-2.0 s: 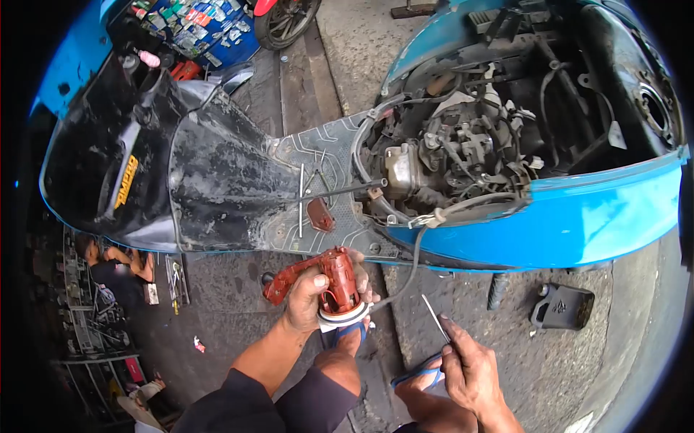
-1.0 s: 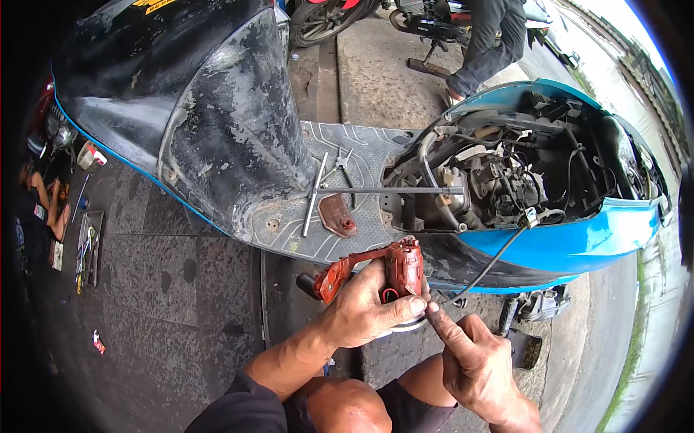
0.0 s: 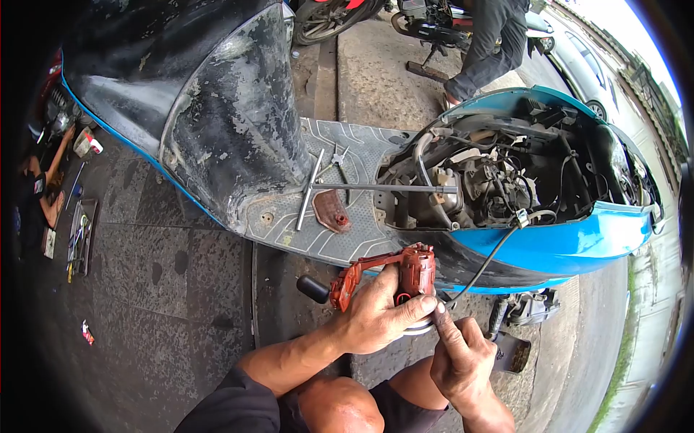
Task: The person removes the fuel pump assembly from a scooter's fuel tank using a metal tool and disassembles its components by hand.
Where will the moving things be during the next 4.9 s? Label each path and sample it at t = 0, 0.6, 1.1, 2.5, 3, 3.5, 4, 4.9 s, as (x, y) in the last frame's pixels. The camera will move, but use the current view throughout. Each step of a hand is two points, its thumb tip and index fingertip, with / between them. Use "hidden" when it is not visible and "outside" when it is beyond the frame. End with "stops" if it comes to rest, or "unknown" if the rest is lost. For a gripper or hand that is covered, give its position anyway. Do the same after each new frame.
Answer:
red fuel pump assembly: (418, 279) (419, 283) (417, 284) (424, 293) (416, 282) (413, 280) (421, 285) (418, 279)
yellow-handled screwdriver: hidden hidden (438, 302) (440, 311) (424, 300) (434, 301) (438, 303) (440, 303)
left hand: (431, 300)/(428, 285) (431, 300)/(430, 285) (430, 297)/(429, 283) (419, 303)/(433, 276) (411, 291)/(423, 268) (407, 283)/(419, 261) (413, 289)/(425, 268) (412, 285)/(422, 261)
right hand: (440, 345)/(435, 306) (448, 338)/(438, 308) (449, 337)/(441, 304) (466, 355)/(450, 313) (435, 361)/(430, 302) (449, 340)/(444, 301) (449, 343)/(448, 300) (453, 335)/(445, 297)

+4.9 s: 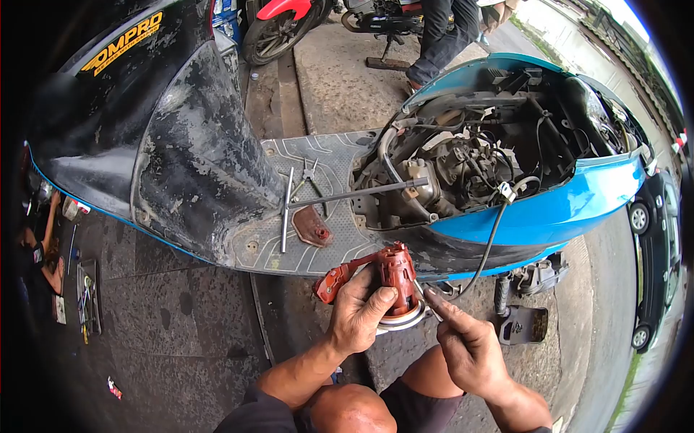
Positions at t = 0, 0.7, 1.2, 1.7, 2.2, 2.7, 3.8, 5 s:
red fuel pump assembly: (398, 281) (400, 287) (383, 282) (386, 275) (387, 266) (397, 269) (413, 279) (424, 284)
yellow-handled screwdriver: (427, 301) (440, 310) (440, 321) (425, 297) (453, 337) (430, 320) hidden (443, 309)
left hand: (391, 290)/(401, 262) (396, 296)/(402, 262) (372, 285)/(392, 254) (374, 275)/(388, 260) (377, 261)/(398, 251) (382, 261)/(406, 252) (399, 272)/(418, 260) (422, 281)/(423, 260)
right hand: (448, 330)/(431, 294) (460, 332)/(441, 293) (446, 344)/(432, 308) (395, 319)/(419, 289) (448, 348)/(442, 324) (433, 333)/(433, 294) (436, 318)/(433, 281) (451, 327)/(450, 287)

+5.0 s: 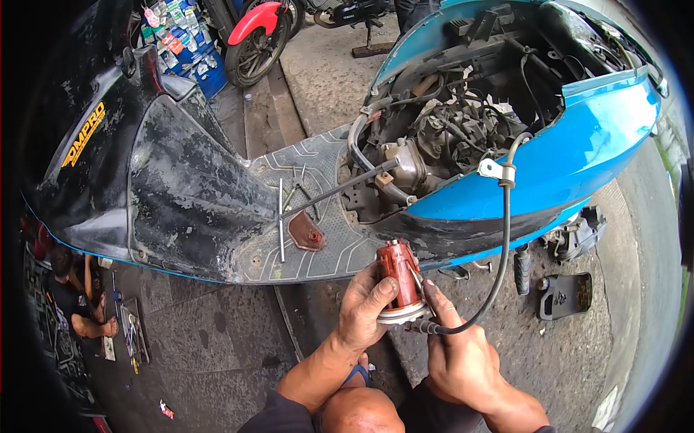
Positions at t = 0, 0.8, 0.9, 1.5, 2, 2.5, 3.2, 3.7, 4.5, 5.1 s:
red fuel pump assembly: (400, 279) (384, 269) (383, 265) (406, 288) (404, 277) (409, 269) (422, 272) (420, 269) (423, 270) (416, 272)
yellow-handled screwdriver: (427, 305) (448, 286) (461, 286) (454, 284) (497, 284) (474, 300) (450, 237) (464, 269) (449, 275) (440, 281)
left hand: (388, 278)/(404, 252) (354, 254)/(408, 251) (357, 250)/(413, 251) (368, 247)/(430, 283) (371, 259)/(407, 253) (375, 259)/(426, 253) (393, 262)/(410, 245) (408, 295)/(407, 273) (408, 296)/(431, 286) (411, 295)/(418, 284)
right hand: (441, 325)/(433, 280) (438, 302)/(437, 281) (447, 300)/(445, 278) (436, 294)/(430, 281) (483, 292)/(471, 279) (430, 322)/(442, 301) (390, 317)/(433, 253) (412, 312)/(451, 260) (408, 332)/(438, 271) (397, 326)/(433, 278)

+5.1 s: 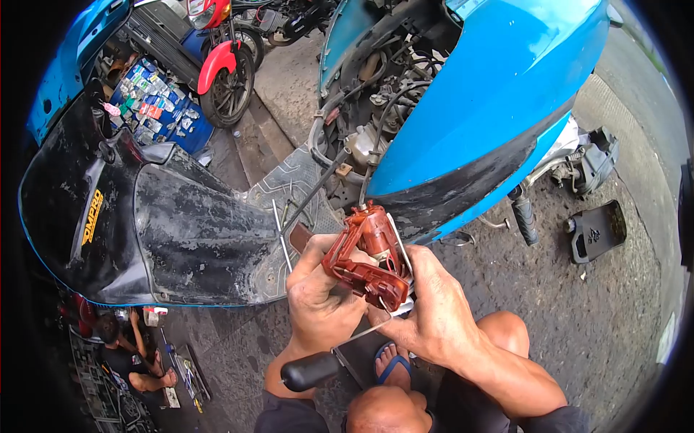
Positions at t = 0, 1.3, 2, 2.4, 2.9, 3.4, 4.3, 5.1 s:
red fuel pump assembly: (374, 251) (382, 250) (387, 246) (390, 248) (396, 245) (394, 244) (416, 254) (373, 279)
yellow-handled screwdriver: (404, 254) (383, 235) hidden hidden hidden hidden hidden (429, 272)
left hand: (376, 275)/(373, 263) (380, 269)/(381, 246) (384, 266)/(382, 240) (381, 269)/(388, 249) (393, 259)/(394, 239) (390, 250)/(385, 236) (340, 267)/(374, 253) (336, 260)/(351, 256)
right hand: (370, 309)/(397, 253) (383, 303)/(411, 274) (385, 298)/(413, 269) (389, 298)/(416, 267) (391, 291)/(420, 263) (387, 293)/(416, 264) (392, 294)/(404, 260) (401, 289)/(408, 251)

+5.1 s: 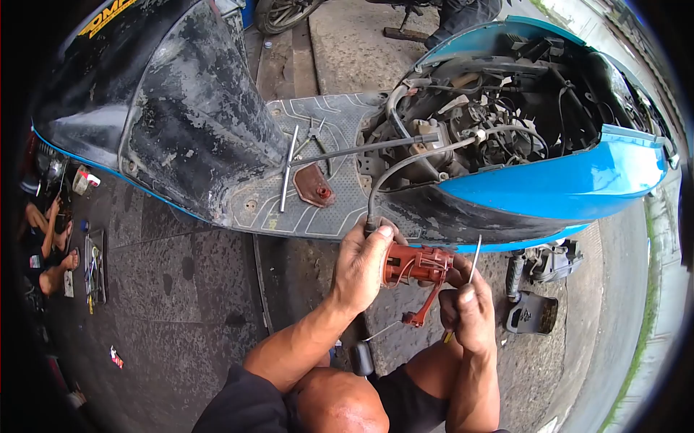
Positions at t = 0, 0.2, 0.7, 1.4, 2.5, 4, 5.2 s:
red fuel pump assembly: (412, 265) (413, 267) (449, 254) (439, 261) (401, 253) (404, 253) (424, 258)
yellow-handled screwdriver: (471, 281) (463, 283) (494, 259) (497, 245) (430, 285) (430, 278) (432, 285)
left hand: (383, 230)/(395, 233) (392, 235)/(395, 236) (424, 271)/(443, 213) (414, 235)/(447, 225) (389, 232)/(424, 218) (392, 225)/(417, 219) (428, 266)/(433, 232)
right hand: (451, 287)/(446, 254) (427, 286)/(437, 252) (455, 266)/(457, 241) (481, 242)/(457, 229) (450, 319)/(446, 271) (442, 325)/(452, 273) (439, 324)/(449, 274)

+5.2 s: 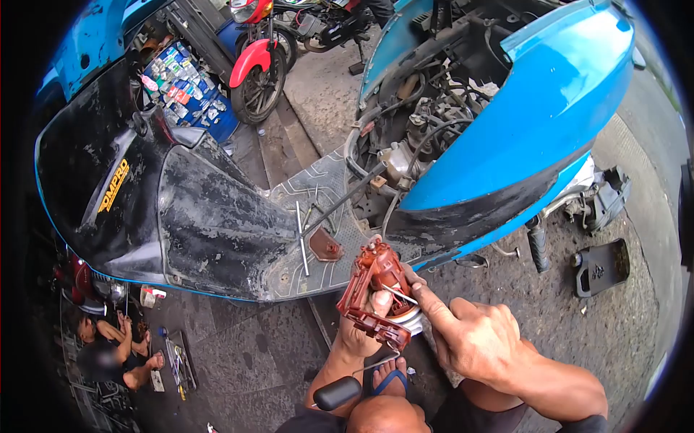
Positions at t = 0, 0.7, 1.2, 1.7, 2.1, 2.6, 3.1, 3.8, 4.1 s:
red fuel pump assembly: (386, 281) (389, 287) (393, 285) (393, 286) (393, 284) (371, 280) (363, 281) (372, 280) (352, 279)
yellow-handled screwdriver: (412, 301) (416, 304) (422, 303) (421, 307) (420, 306) (421, 309) (404, 308) (408, 306) (425, 292)
left hand: (385, 288)/(395, 255) (389, 299)/(374, 243) (395, 294)/(377, 241) (393, 298)/(373, 244) (390, 294)/(378, 244) (354, 285)/(366, 241) (342, 287)/(360, 243) (354, 288)/(374, 243) (328, 285)/(364, 253)
right hand: (436, 334)/(424, 286) (443, 333)/(422, 290) (455, 328)/(431, 286) (449, 340)/(432, 295) (445, 341)/(433, 293) (444, 344)/(429, 303) (422, 330)/(412, 302) (428, 322)/(426, 319) (403, 314)/(416, 297)

